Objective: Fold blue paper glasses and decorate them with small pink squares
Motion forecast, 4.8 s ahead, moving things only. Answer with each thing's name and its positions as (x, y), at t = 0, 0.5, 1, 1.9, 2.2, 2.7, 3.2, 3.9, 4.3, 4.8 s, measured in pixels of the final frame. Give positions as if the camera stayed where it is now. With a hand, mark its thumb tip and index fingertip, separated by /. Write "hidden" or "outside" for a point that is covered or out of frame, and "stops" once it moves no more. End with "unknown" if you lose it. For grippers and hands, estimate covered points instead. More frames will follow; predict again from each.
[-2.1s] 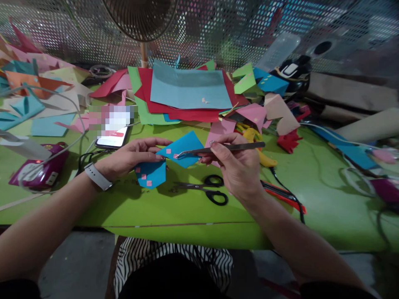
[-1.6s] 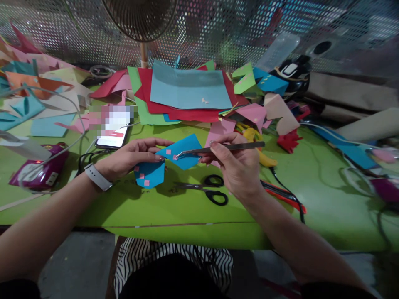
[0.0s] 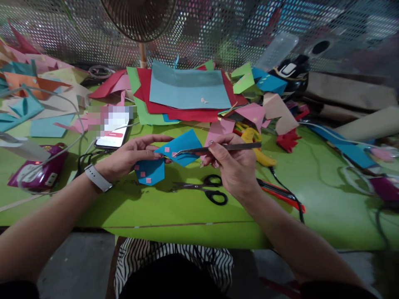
blue paper glasses: (164, 154) (164, 153) (164, 154) (150, 146) (152, 141) (150, 136) (153, 140) (155, 146) (157, 147) (158, 149)
metal tweezers: (218, 149) (220, 148) (216, 150) (232, 143) (228, 169) (224, 159) (198, 172) stops
yellow hot glue gun: (253, 142) (253, 142) (253, 142) (253, 142) (253, 142) (253, 142) (248, 145) (252, 144) (206, 172) (205, 173)
small pink paper square: (174, 154) (174, 155) (174, 154) (159, 149) (160, 142) (158, 137) (161, 142) (164, 148) (165, 150) (166, 153)
left hand: (164, 156)/(173, 141) (164, 158)/(173, 141) (164, 157)/(172, 142) (151, 150)/(160, 136) (151, 145)/(158, 130) (152, 141)/(156, 125) (152, 144)/(158, 130) (154, 151)/(162, 136) (156, 153)/(163, 137) (157, 154)/(165, 139)
right hand: (208, 144)/(212, 147) (211, 142)/(215, 145) (206, 147)/(209, 149) (213, 141)/(214, 141) (207, 169)/(202, 163) (204, 162)/(198, 157) (250, 156)/(252, 142) (243, 153)/(237, 155) (199, 190)/(205, 185) (199, 191)/(204, 186)

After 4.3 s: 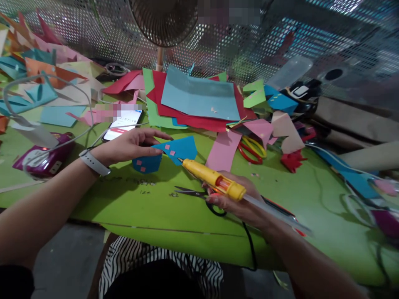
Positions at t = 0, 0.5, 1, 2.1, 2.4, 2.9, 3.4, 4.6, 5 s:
blue paper glasses: (165, 149) (166, 150) (166, 150) (166, 151) (164, 143) (162, 140) stops
metal tweezers: (204, 179) (204, 179) (204, 179) (204, 179) (204, 179) (204, 179) (204, 179) (220, 164) (227, 158)
yellow hot glue gun: (215, 179) (214, 181) (214, 181) (213, 182) (227, 185) (261, 158) (255, 159) stops
small pink paper square: (172, 153) (173, 155) (173, 155) (173, 156) (171, 147) (170, 144) (169, 143) stops
left hand: (163, 154)/(172, 140) (164, 155)/(173, 141) (164, 156)/(173, 142) (165, 156)/(173, 141) (162, 148)/(170, 136) (163, 145)/(167, 134) (162, 145)/(167, 134) (160, 144)/(167, 132) (159, 142)/(166, 132)
right hand: (203, 197)/(208, 192) (203, 198)/(207, 193) (202, 198)/(207, 194) (198, 198)/(207, 194) (214, 189)/(217, 179) (255, 167)/(258, 158) (202, 189)/(211, 185) (208, 164)/(209, 174) (208, 158)/(202, 158)

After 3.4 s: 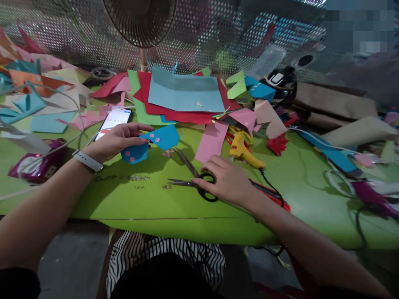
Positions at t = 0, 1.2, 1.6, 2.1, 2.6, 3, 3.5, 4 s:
blue paper glasses: (150, 138) (148, 137) (148, 137) (148, 137) (149, 137) (148, 136) (148, 136) (157, 143)
metal tweezers: (191, 168) (205, 154) (210, 148) (194, 154) (194, 154) (192, 162) (204, 154) (214, 156)
small pink paper square: (158, 140) (156, 138) (156, 138) (156, 138) (157, 139) (156, 138) (155, 137) (165, 146)
left hand: (150, 142)/(155, 132) (148, 141)/(154, 130) (147, 140)/(154, 130) (148, 140)/(154, 129) (149, 141)/(155, 129) (150, 141)/(154, 131) (148, 138)/(153, 129) (158, 147)/(163, 138)
right hand: (192, 179)/(201, 175) (194, 155)/(197, 164) (193, 150)/(189, 151) (183, 156)/(179, 151) (184, 156)/(179, 152) (182, 161)/(174, 156) (192, 153)/(188, 151) (201, 155)/(195, 152)

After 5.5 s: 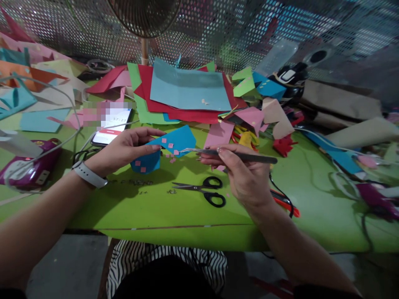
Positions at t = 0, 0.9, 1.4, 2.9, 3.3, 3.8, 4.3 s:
blue paper glasses: (161, 143) (162, 143) (163, 143) (163, 144) (163, 144) (164, 146) (164, 150)
metal tweezers: (228, 155) (224, 153) (224, 152) (228, 164) (224, 154) (226, 158) (228, 160)
small pink paper square: (170, 145) (171, 145) (172, 146) (172, 146) (172, 147) (173, 150) (174, 154)
small pink paper square: (176, 152) (177, 152) (178, 152) (177, 152) (178, 153) (178, 156) (179, 161)
left hand: (163, 147)/(166, 136) (163, 147)/(166, 136) (163, 148)/(166, 137) (164, 149)/(167, 138) (164, 149)/(167, 137) (165, 151)/(168, 141) (165, 155)/(170, 145)
right hand: (218, 151)/(209, 150) (217, 149)/(211, 148) (217, 146)/(211, 147) (212, 161)/(208, 156) (215, 150)/(209, 147) (214, 154)/(210, 150) (216, 157)/(215, 153)

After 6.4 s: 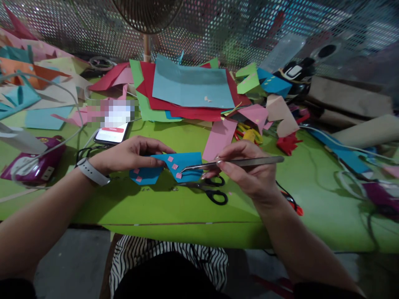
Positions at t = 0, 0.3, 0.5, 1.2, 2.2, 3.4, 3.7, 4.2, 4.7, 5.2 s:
blue paper glasses: (166, 161) (166, 156) (166, 161) (187, 131) (180, 140) (173, 139) stops
metal tweezers: (231, 164) (241, 143) (230, 152) (239, 148) (233, 151) (215, 156) (214, 153) (215, 154) stops
small pink paper square: (175, 166) (174, 161) (174, 167) (192, 142) (185, 149) hidden hidden hidden hidden hidden
small pink paper square: (179, 175) (179, 169) (178, 176) (188, 151) hidden hidden hidden hidden hidden hidden
left hand: (164, 167)/(173, 157) (165, 162)/(173, 152) (165, 166)/(174, 156) (179, 161)/(179, 152) (185, 162)/(178, 161) (181, 154)/(179, 150) (181, 155)/(176, 151) (181, 157)/(177, 153) (178, 156)/(173, 153) (177, 155)/(172, 153)
right hand: (216, 164)/(221, 160) (242, 141)/(235, 137) (208, 152)/(209, 145) (210, 147)/(221, 139) (204, 155)/(212, 147) (190, 160)/(197, 148) stops

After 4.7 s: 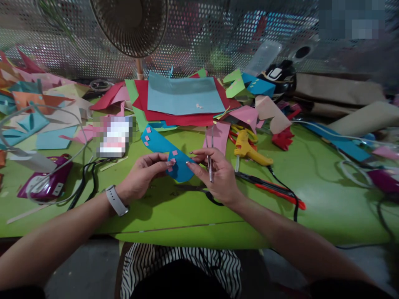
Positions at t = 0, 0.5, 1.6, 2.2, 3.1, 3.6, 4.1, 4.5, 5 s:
blue paper glasses: (168, 149) (168, 149) (168, 151) (181, 140) (173, 139) (206, 103) (277, 37) (257, 63) (244, 72)
metal tweezers: (210, 158) (210, 158) (208, 160) (231, 146) (227, 132) (252, 116) hidden hidden hidden
small pink paper square: hidden hidden hidden (188, 151) (180, 143) (214, 109) (277, 44) hidden hidden
small pink paper square: hidden hidden hidden (185, 161) (184, 150) (213, 118) (269, 55) hidden hidden
left hand: (175, 163)/(170, 161) (173, 162)/(169, 161) (175, 162)/(171, 164) (155, 142)/(165, 168) (144, 133)/(149, 135) (143, 132)/(153, 135) (144, 138)/(151, 136) stops
right hand: (189, 166)/(192, 156) (189, 166)/(192, 156) (186, 168)/(190, 158) (210, 151)/(215, 135) (210, 130)/(213, 130) (231, 112)/(229, 114) (285, 60)/(297, 68) (273, 66)/(280, 63) (254, 82)/(254, 80)

